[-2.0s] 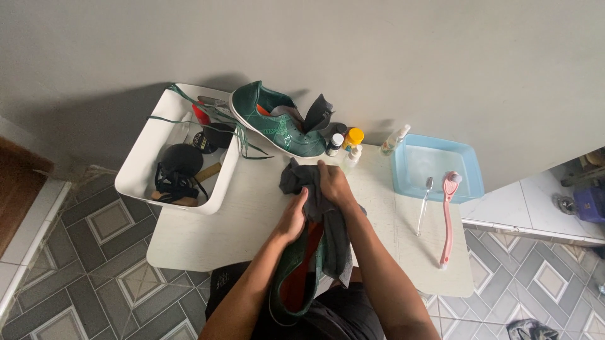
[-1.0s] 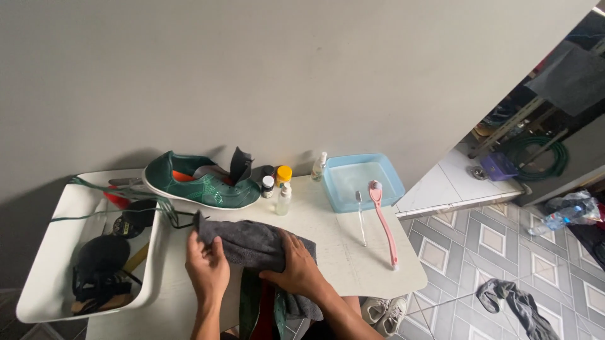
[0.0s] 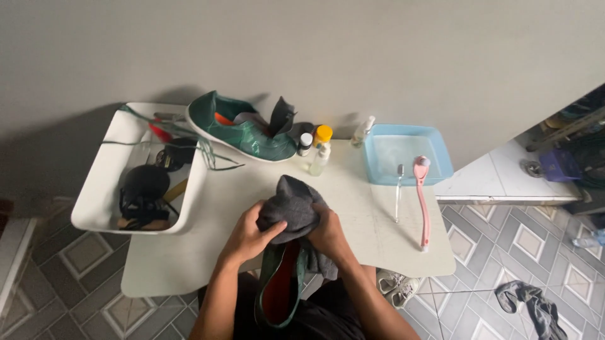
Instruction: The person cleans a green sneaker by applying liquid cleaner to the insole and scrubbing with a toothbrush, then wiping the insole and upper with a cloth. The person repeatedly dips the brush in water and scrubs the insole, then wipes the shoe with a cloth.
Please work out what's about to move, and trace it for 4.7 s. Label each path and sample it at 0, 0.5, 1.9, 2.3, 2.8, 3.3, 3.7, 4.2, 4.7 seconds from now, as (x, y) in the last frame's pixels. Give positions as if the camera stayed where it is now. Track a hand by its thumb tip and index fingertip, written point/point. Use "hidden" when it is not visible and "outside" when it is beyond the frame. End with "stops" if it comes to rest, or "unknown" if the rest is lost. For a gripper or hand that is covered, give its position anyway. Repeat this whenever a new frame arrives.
green sneaker with orange insole: (282, 269) (282, 266) (281, 264) (281, 271) (289, 269) (286, 264) (295, 266) (288, 270) (286, 267)
dark gray cloth: (293, 210) (294, 204) (298, 209) (295, 206) (291, 208) (285, 202) (285, 210) (278, 211) (281, 204)
left hand: (288, 215)/(279, 205) (283, 191)/(280, 189) (292, 220)/(283, 201) (284, 209)/(285, 203) (286, 220)/(283, 210) (277, 209)/(279, 199) (280, 218)/(279, 198) (270, 222)/(274, 208) (268, 215)/(274, 212)
right hand: (300, 226)/(306, 205) (291, 227)/(301, 209) (323, 224)/(315, 220) (300, 224)/(309, 203) (288, 222)/(300, 191) (296, 200)/(305, 198) (289, 226)/(296, 201) (280, 210)/(285, 209) (293, 212)/(298, 202)

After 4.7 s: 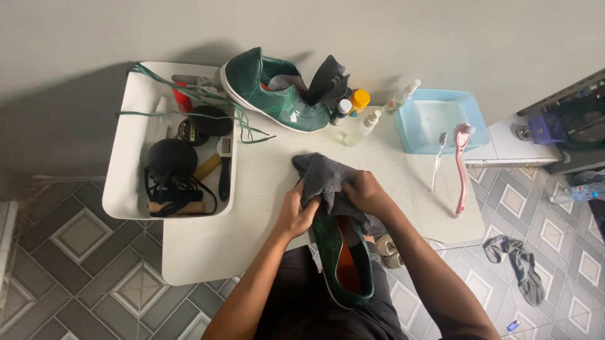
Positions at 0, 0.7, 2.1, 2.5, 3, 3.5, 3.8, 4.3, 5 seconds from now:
dark gray cloth: (327, 181) (322, 176) (331, 185) (318, 175) (319, 173) (317, 175) (318, 175) (320, 176) (323, 188)
left hand: (318, 194)/(322, 190) (319, 192)/(318, 185) (327, 183)/(330, 184) (307, 185)/(315, 189) (304, 176)/(297, 166) (303, 176)/(296, 164) (305, 175)/(297, 164) (304, 173)/(308, 165) (303, 196)/(300, 163)
right hand: (338, 189)/(342, 177) (339, 179)/(343, 186) (338, 192)/(338, 177) (337, 172)/(330, 168) (340, 172)/(334, 167) (339, 175)/(334, 177) (338, 176)/(334, 178) (339, 179)/(335, 176) (336, 199)/(338, 179)

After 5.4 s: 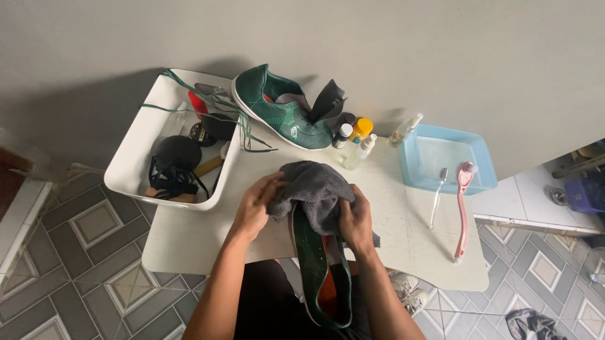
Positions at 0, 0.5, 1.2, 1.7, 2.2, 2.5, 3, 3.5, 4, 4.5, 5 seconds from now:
green sneaker with orange insole: (321, 260) (316, 244) (312, 242) (314, 241) (314, 239) (313, 239) (314, 241) (310, 240) stops
dark gray cloth: (314, 193) (318, 180) (318, 176) (317, 172) (317, 170) (318, 169) (316, 171) (316, 173) (316, 174) (321, 171) (316, 173)
left hand: (276, 189)/(284, 173) (310, 195)/(300, 186) (318, 182)/(308, 170) (312, 178)/(309, 168) (310, 168)/(304, 151) (305, 163)/(311, 160) (314, 178)/(314, 164) (313, 173)/(316, 174) (310, 172)/(310, 172) (310, 174)/(312, 178) (319, 179)/(310, 186)
right hand: (340, 193)/(333, 189) (334, 181)/(332, 172) (326, 194)/(327, 187) (320, 184)/(324, 168) (326, 181)/(327, 168) (330, 173)/(326, 163) (327, 178)/(324, 162) (319, 177)/(320, 167) (314, 188)/(316, 176) (327, 187)/(323, 181) (332, 177)/(326, 186)

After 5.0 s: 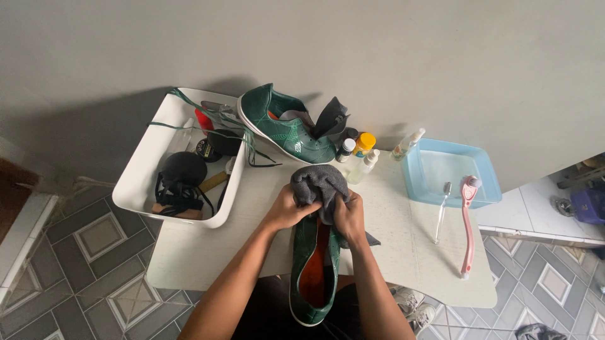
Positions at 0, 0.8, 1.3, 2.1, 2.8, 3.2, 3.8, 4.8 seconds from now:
dark gray cloth: (320, 189) (325, 188) (332, 199) (330, 204) (322, 200) (319, 196) (322, 196) (314, 193)
left hand: (324, 196)/(315, 202) (300, 184)/(307, 189) (315, 195)/(323, 181) (309, 197)/(314, 180) (296, 175)/(301, 171) (272, 187)/(275, 176) (315, 206)/(311, 192) (305, 195)/(307, 200)
right hand: (337, 193)/(330, 202) (347, 185)/(342, 191) (340, 190)/(344, 190) (352, 230)/(341, 239) (335, 199)/(341, 197) (342, 196)/(345, 193) (334, 192)/(344, 188) (335, 215)/(338, 213)

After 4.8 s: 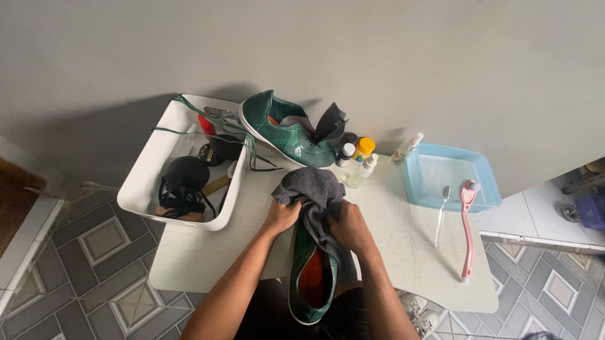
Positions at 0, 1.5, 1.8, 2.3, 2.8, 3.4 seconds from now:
dark gray cloth: (314, 196) (310, 189) (312, 188) (307, 187) (308, 184) (318, 185)
left hand: (304, 199)/(307, 204) (303, 202)/(306, 194) (298, 195)/(299, 186) (295, 184)/(294, 179) (295, 176)/(303, 188) (293, 180)/(298, 166)
right hand: (333, 218)/(337, 216) (326, 192)/(325, 191) (330, 186)/(322, 197) (326, 187)/(321, 194) (314, 190)/(321, 192) (341, 163)/(334, 177)

